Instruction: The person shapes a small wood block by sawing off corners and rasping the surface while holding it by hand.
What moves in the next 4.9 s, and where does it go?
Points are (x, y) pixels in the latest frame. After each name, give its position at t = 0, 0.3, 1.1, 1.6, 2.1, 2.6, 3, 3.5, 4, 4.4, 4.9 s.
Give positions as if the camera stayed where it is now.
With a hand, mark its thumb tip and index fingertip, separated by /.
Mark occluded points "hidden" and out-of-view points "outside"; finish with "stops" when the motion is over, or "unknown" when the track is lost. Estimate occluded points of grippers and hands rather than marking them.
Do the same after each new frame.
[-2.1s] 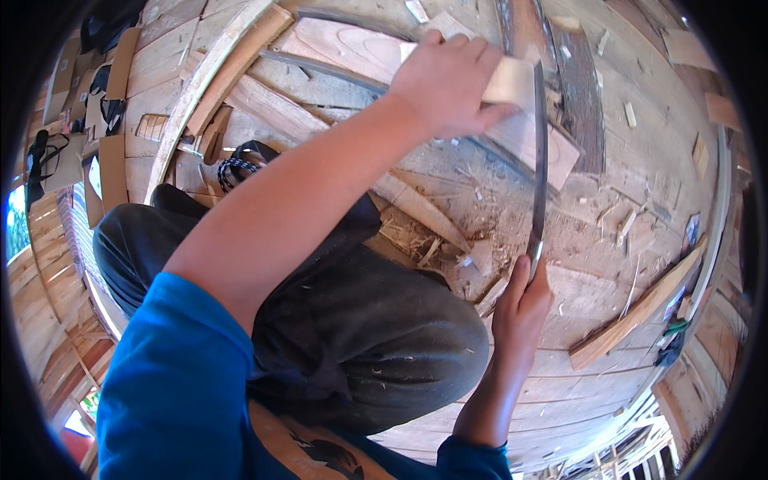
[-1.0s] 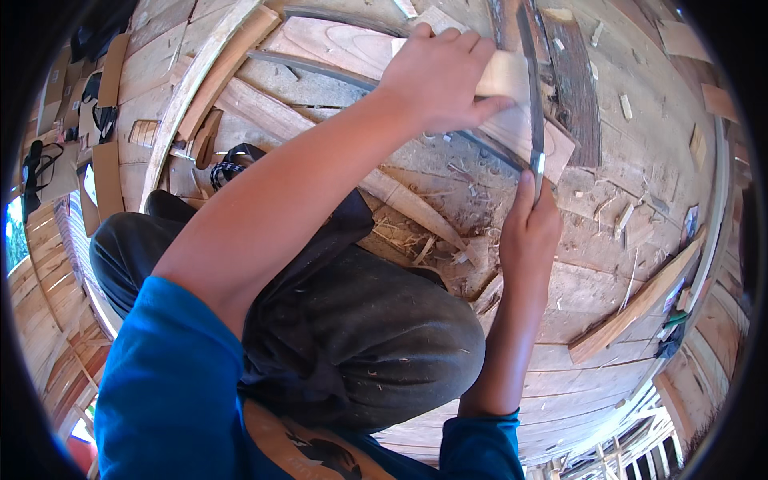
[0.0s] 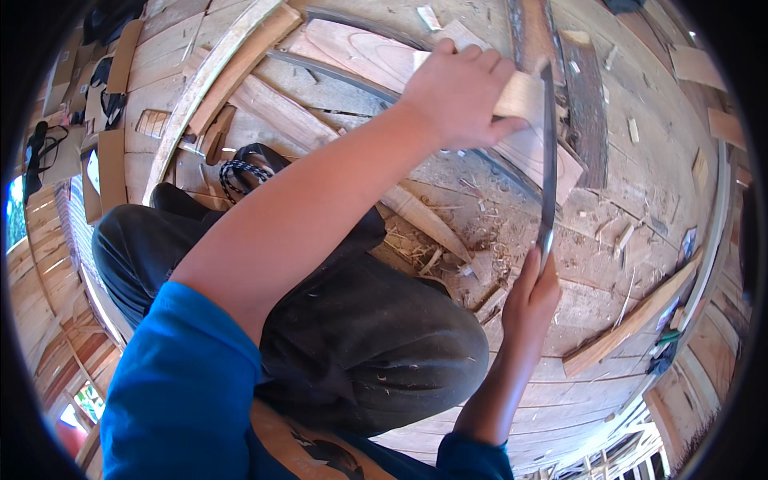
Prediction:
small pale wood block: (499, 89) (501, 85) (507, 89) (504, 88) (495, 82) (497, 88) (498, 89) (505, 105) (509, 102) (509, 84) (509, 88)
hand saw with wooden handle: (547, 214) (551, 151) (555, 154) (549, 199) (547, 216) (549, 203) (546, 175) (546, 177) (555, 168) (561, 196) (562, 172)
right hand: (534, 241)/(527, 249) (539, 201)/(536, 205) (539, 195)/(534, 205) (535, 219)/(528, 231) (536, 242)/(528, 258) (538, 227)/(530, 249) (535, 202)/(530, 221) (532, 203)/(527, 215) (533, 211)/(528, 231) (531, 251)/(531, 255) (542, 232)/(540, 242)

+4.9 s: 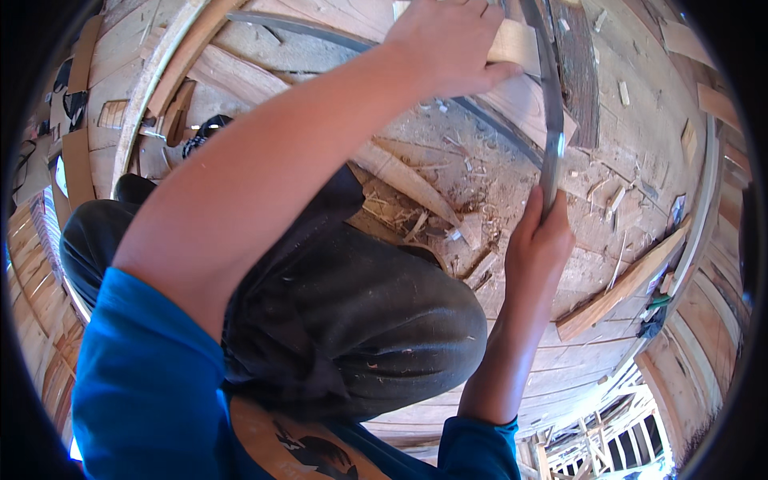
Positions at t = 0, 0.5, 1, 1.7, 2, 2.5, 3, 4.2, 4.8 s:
small pale wood block: (494, 41) (497, 38) (530, 70) (261, 179) (199, 53) (130, 86) (150, 78) (117, 236) (68, 327)
hand saw with wooden handle: (554, 130) (553, 118) (573, 216) (410, 275) (506, 271) (548, 254) (545, 242) stops
left hand: (513, 62)/(488, 13) (509, 69)/(488, 20) (523, 112)/(507, 32) (235, 226)/(260, 171) (189, 154)/(189, 49) (138, 140)/(107, 85) (160, 141)/(113, 88) (99, 267)/(134, 122) (56, 353)/(40, 244)
right hand: (536, 192)/(533, 204) (533, 181)/(534, 190) (530, 294)/(533, 297) (405, 354)/(416, 348) (447, 332)/(446, 334) (459, 306)/(465, 314) stops

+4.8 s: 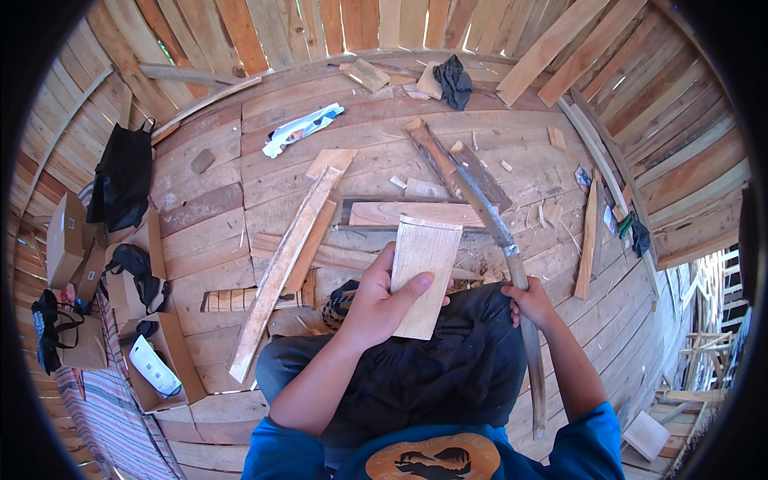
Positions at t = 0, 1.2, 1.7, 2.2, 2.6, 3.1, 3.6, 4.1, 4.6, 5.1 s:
small pale wood block: (422, 277) (436, 209) (435, 211) (434, 209) stops
hand saw with wooden handle: (509, 245) (506, 250) (489, 244) (485, 239) (479, 234) (487, 240) (478, 226) (470, 218) (472, 223) (475, 227)
left hand: (428, 274)/(427, 244) (447, 227)/(426, 199) (447, 223)/(425, 200) (447, 220)/(425, 199) (450, 220)/(427, 200) (449, 217)/(427, 197) stops
right hand: (503, 290)/(511, 294) (518, 277)/(519, 270) (504, 268)/(502, 263) (499, 264)/(498, 266) (494, 259)/(496, 260) (499, 265)/(503, 265) (494, 250)/(499, 253) (486, 244)/(491, 245) (489, 249)/(494, 252) (491, 252)/(495, 253)

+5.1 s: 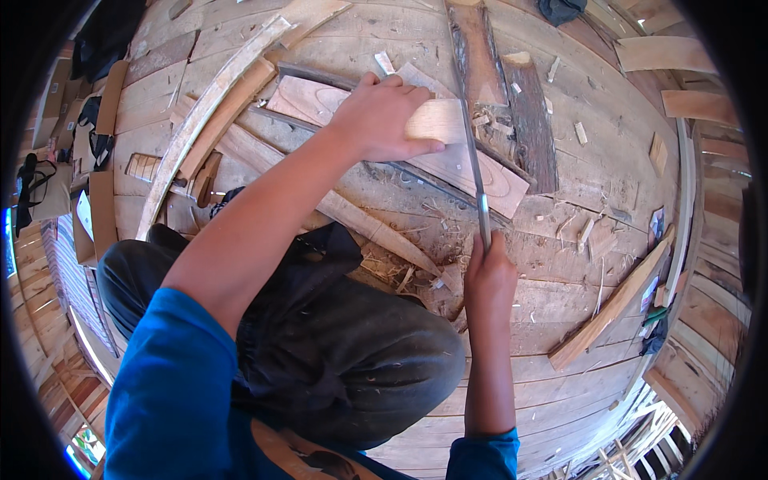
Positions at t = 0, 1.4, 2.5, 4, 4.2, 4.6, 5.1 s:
small pale wood block: (422, 121) (422, 106) (428, 111) (211, 171) (191, 139) (198, 146) (206, 135)
hand saw with wooden handle: (479, 190) (491, 208) (489, 202) (461, 347) (468, 340) (479, 331) (466, 307)
left hand: (435, 143)/(417, 99) (436, 135)/(415, 93) (442, 135)/(419, 93) (241, 221)/(192, 131) (213, 186)/(195, 128) (186, 130)/(202, 110) (188, 144)/(194, 112)
right hand: (478, 243)/(485, 247) (483, 251)/(489, 259) (481, 250)/(488, 256) (416, 390)/(422, 399) (417, 380)/(422, 398) (432, 365)/(431, 390) (421, 361)/(424, 372)

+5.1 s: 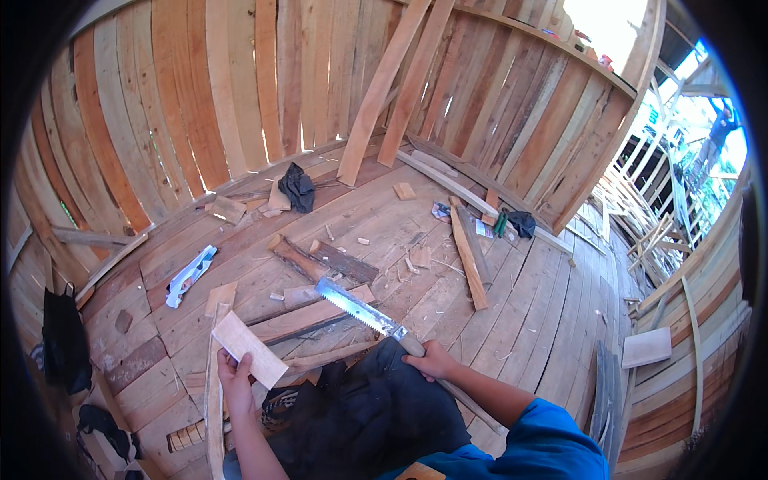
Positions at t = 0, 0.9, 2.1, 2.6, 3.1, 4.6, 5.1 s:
small pale wood block: (250, 349) (199, 320) (192, 321) (204, 338) (209, 348) (256, 349) (260, 345)
hand saw with wooden handle: (386, 326) (413, 314) (417, 307) (415, 307) (424, 309) stops
left hand: (245, 355)/(235, 345) (208, 328)/(190, 317) (203, 340)/(180, 332) (219, 357)/(173, 322) (221, 361)/(187, 336) (263, 357)/(251, 367) (268, 364)/(251, 355)
right hand: (404, 358)/(417, 366) (420, 350)/(437, 355) (426, 343)/(439, 351) stops

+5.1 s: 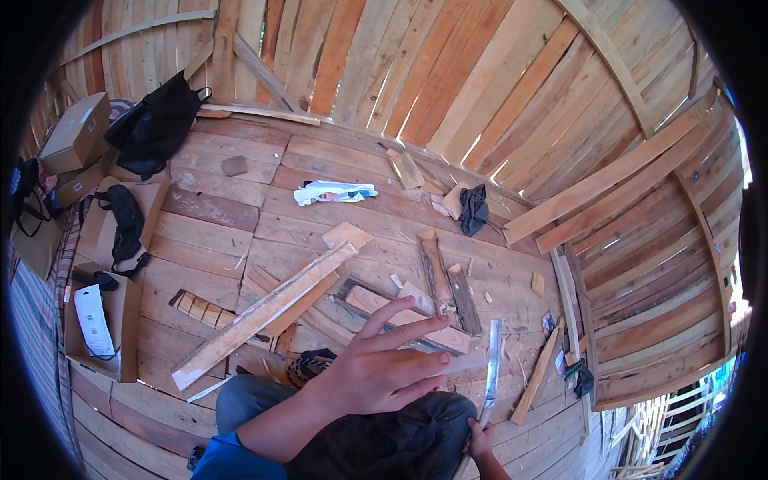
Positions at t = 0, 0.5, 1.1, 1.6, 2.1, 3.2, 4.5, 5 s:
small pale wood block: (454, 365) (403, 333) (370, 309) (372, 306) (399, 321) (424, 357) (407, 463) (436, 467)
hand saw with wooden handle: (490, 394) (489, 396) (489, 393) (490, 392) (490, 392) (474, 384) (450, 425) (454, 427)
left hand: (441, 383)/(438, 366) (382, 312)/(355, 284) (331, 271)/(320, 255) (338, 273)/(315, 252) (399, 324)/(366, 287) (425, 324)/(417, 309) (384, 445)/(371, 412) outside/(359, 408)
right hand: (469, 419)/(472, 433) (468, 419)/(471, 434) (468, 418)/(472, 433) (469, 418)/(472, 433) (468, 418)/(471, 433) (453, 422)/(457, 429) outside/(442, 464) outside/(449, 464)

